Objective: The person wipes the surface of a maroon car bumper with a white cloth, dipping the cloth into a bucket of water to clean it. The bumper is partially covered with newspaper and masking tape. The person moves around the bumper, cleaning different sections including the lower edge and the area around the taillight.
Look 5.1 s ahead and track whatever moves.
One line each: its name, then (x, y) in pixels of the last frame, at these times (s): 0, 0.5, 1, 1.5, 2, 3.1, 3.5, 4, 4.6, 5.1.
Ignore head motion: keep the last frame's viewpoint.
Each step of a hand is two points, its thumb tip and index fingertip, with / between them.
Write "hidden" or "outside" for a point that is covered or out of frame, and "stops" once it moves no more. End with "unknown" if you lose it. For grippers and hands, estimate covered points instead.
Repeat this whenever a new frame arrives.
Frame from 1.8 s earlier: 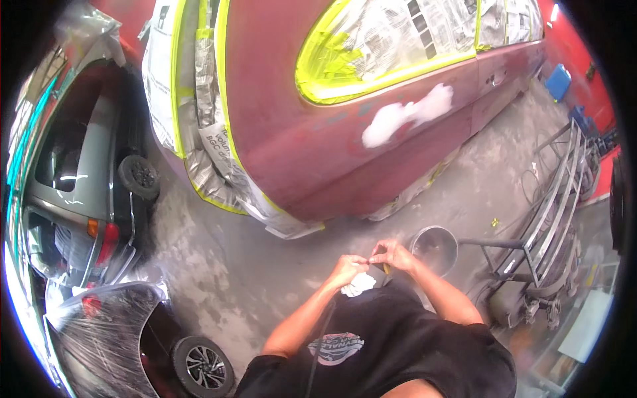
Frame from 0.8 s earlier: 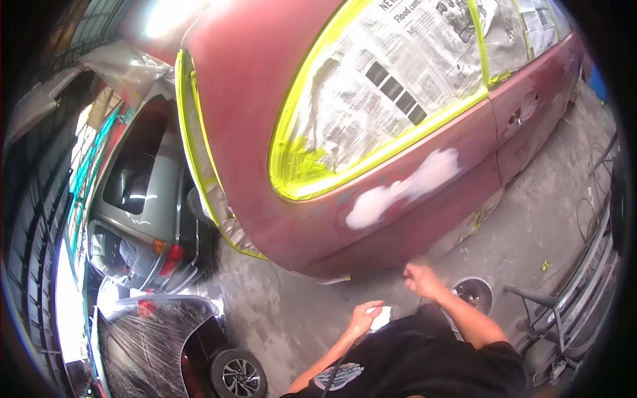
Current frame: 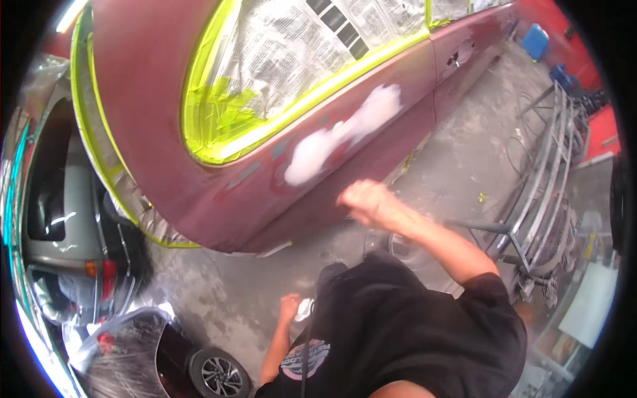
white cloth: (304, 309) (304, 315) (305, 320) (305, 325) (307, 311) (314, 310) (307, 318) (306, 312) (311, 310) (314, 303)
dark sanding block with yellow edge: (359, 173) (330, 140) (309, 132) hidden hidden (276, 166) (265, 172) (276, 165) (313, 138) (319, 138)
left hand: (299, 298)/(299, 296) (299, 307)/(302, 307) (307, 310)/(312, 310) (305, 311)/(307, 309) (303, 300)/(304, 300) (313, 303)/(314, 305) (303, 304)/(305, 305) (302, 304)/(305, 304) (310, 298)/(311, 300) (309, 297)/(311, 296)
right hand: (356, 214)/(345, 205) (338, 141)/(325, 128) (320, 129)/(306, 119) (344, 111)/(334, 98) (308, 143)/(302, 133) (287, 166)/(273, 150) (281, 171)/(262, 154) (276, 165)/(266, 145) (309, 139)/(299, 125) (305, 147)/(297, 135)

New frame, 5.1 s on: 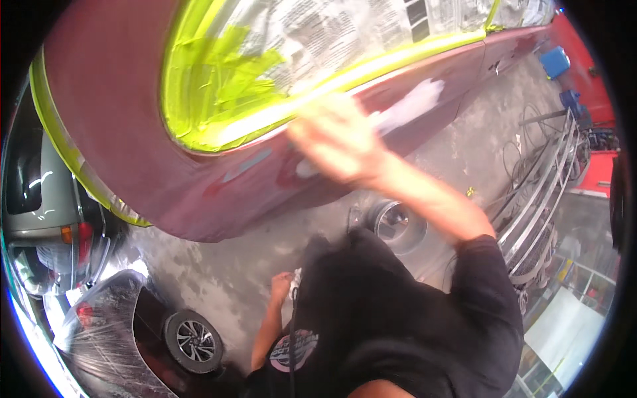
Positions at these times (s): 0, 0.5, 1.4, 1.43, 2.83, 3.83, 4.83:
white cloth: (296, 282) (295, 281) (295, 281) (296, 279) (300, 283) (301, 280) (258, 292)
dark sanding block with yellow edge: (340, 130) (345, 130) hidden hidden hidden (366, 115) (222, 177)
left hand: (291, 275)/(292, 273) (294, 286)/(296, 286) (290, 273)/(293, 276) (290, 272)/(293, 274) (296, 275)/(298, 276) (296, 272)/(296, 273) (255, 284)/(255, 283)
right hand: (319, 137)/(313, 123) (354, 117)/(342, 96) (348, 119)/(343, 96) (325, 135)/(316, 114) (368, 106)/(360, 90) (363, 109)/(351, 90) (231, 169)/(212, 157)

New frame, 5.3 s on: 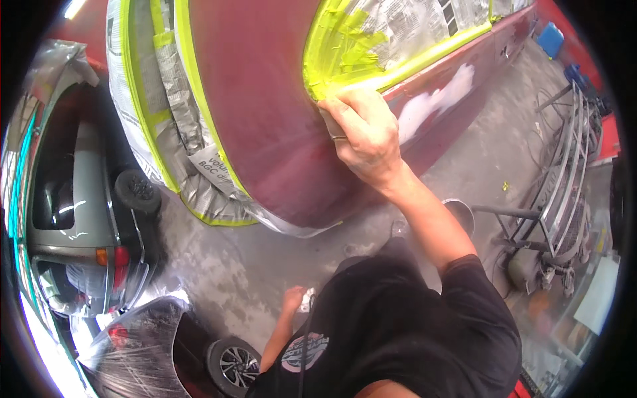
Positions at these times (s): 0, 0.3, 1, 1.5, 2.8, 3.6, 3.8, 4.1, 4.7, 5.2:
white cloth: (307, 299) (319, 299) (325, 304) hidden hidden (321, 304) (325, 312) (331, 313) (340, 305) (348, 309)
dark sanding block with yellow edge: (333, 122) (323, 129) (316, 120) (319, 133) (314, 55) (334, 127) (334, 139) (332, 126) (343, 129) (349, 132)
left hand: (305, 290)/(304, 289) (317, 291)/(318, 291) (323, 296)/(324, 296) (329, 306)/(332, 305) (308, 298)/(308, 298) (317, 293)/(317, 294) (320, 298)/(320, 299) (328, 302)/(330, 303) (335, 297)/(337, 298) (341, 304)/(343, 301)
right hand: (330, 114)/(326, 101) (329, 120)/(318, 102) (323, 123)/(315, 101) (329, 124)/(320, 105) (305, 40)/(323, 53) (338, 121)/(330, 110) (348, 123)/(339, 110) (340, 124)/(327, 108) (341, 122)/(335, 109) (354, 124)/(340, 111)

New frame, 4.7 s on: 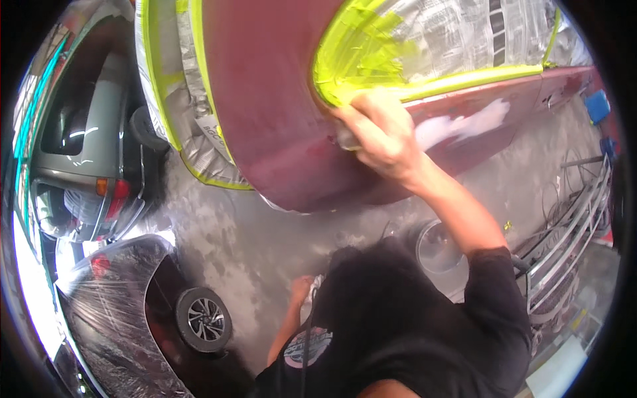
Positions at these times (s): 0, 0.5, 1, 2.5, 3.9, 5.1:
white cloth: (315, 288) (321, 294) (319, 287) (324, 281) (314, 264) (346, 251)
dark sanding block with yellow edge: (346, 134) (353, 138) (418, 140) hidden (478, 141) (423, 125)
left hand: (312, 279)/(314, 280) (316, 287)/(319, 285) (316, 276)/(319, 277) (328, 267)/(327, 266) (320, 261)/(320, 255) (352, 253)/(351, 245)
right hand: (347, 126)/(343, 112) (362, 130)/(349, 115) (399, 140)/(397, 119) (380, 151)/(366, 126) (481, 137)/(481, 117) (418, 124)/(420, 105)

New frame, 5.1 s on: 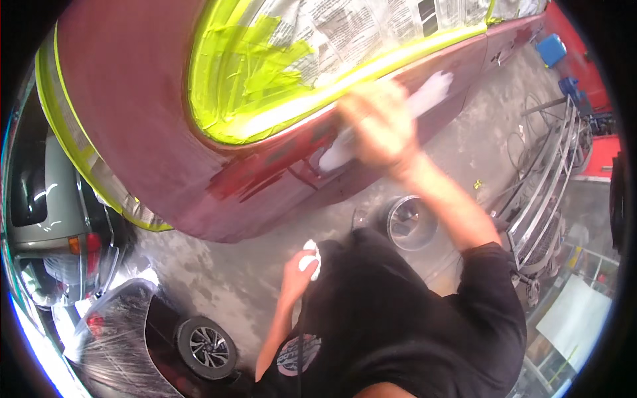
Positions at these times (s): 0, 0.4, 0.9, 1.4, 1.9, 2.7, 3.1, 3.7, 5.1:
white cloth: (312, 260) (310, 262) (249, 206) (301, 115) (413, 59) (447, 39) (259, 145) (182, 186) (279, 192)
dark sanding block with yellow edge: (346, 127) (355, 125) (410, 124) (442, 156) (431, 170) (436, 193) (420, 182) (409, 207) (415, 293)
left hand: (317, 261)/(315, 253) (316, 267)/(313, 254) (281, 237)/(270, 221) (331, 151)/(349, 121) (436, 100)/(455, 74) (461, 81)/(466, 64) (291, 179)/(293, 159) (229, 196)/(227, 159) (281, 212)/(288, 194)
right hand: (342, 127)/(338, 107) (351, 123)/(343, 105) (411, 121)/(406, 105) (441, 158)/(442, 147) (434, 171)/(434, 162) (439, 195)/(440, 188) (423, 183)/(421, 175) (413, 207)/(411, 199) (415, 291)/(417, 287)

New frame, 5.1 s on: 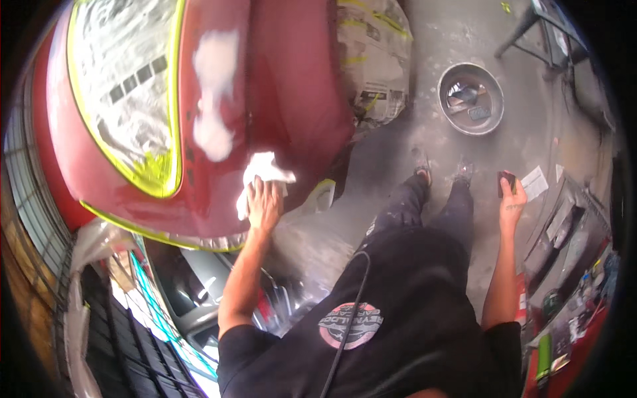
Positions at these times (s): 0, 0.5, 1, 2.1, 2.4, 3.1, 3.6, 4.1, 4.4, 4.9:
white cloth: (264, 179) (264, 179) (322, 158) (349, 124) (332, 106) (345, 127) (330, 121) (256, 197) (279, 121) (246, 199)
dark sanding block with yellow edge: (507, 183) (497, 188) (481, 194) (483, 216) (481, 218) (452, 234) (458, 252) (464, 240) (465, 231) (472, 226)
left hand: (278, 189)/(273, 175) (283, 187)/(274, 176) (328, 162)/(335, 152) (343, 143)/(356, 135) (338, 124)/(355, 117) (332, 148)/(349, 143) (327, 142)/(336, 131) (266, 218)/(271, 200) (295, 141)/(297, 116) (253, 215)/(247, 208)
right hand: (503, 180)/(506, 173) (495, 183)/(496, 177) (480, 190)/(481, 185) (483, 212)/(484, 208) (479, 214)/(481, 211) (453, 231)/(456, 226) (457, 250)/(458, 245) (462, 237)/(464, 231) (464, 230)/(466, 223) (470, 222)/(472, 216)

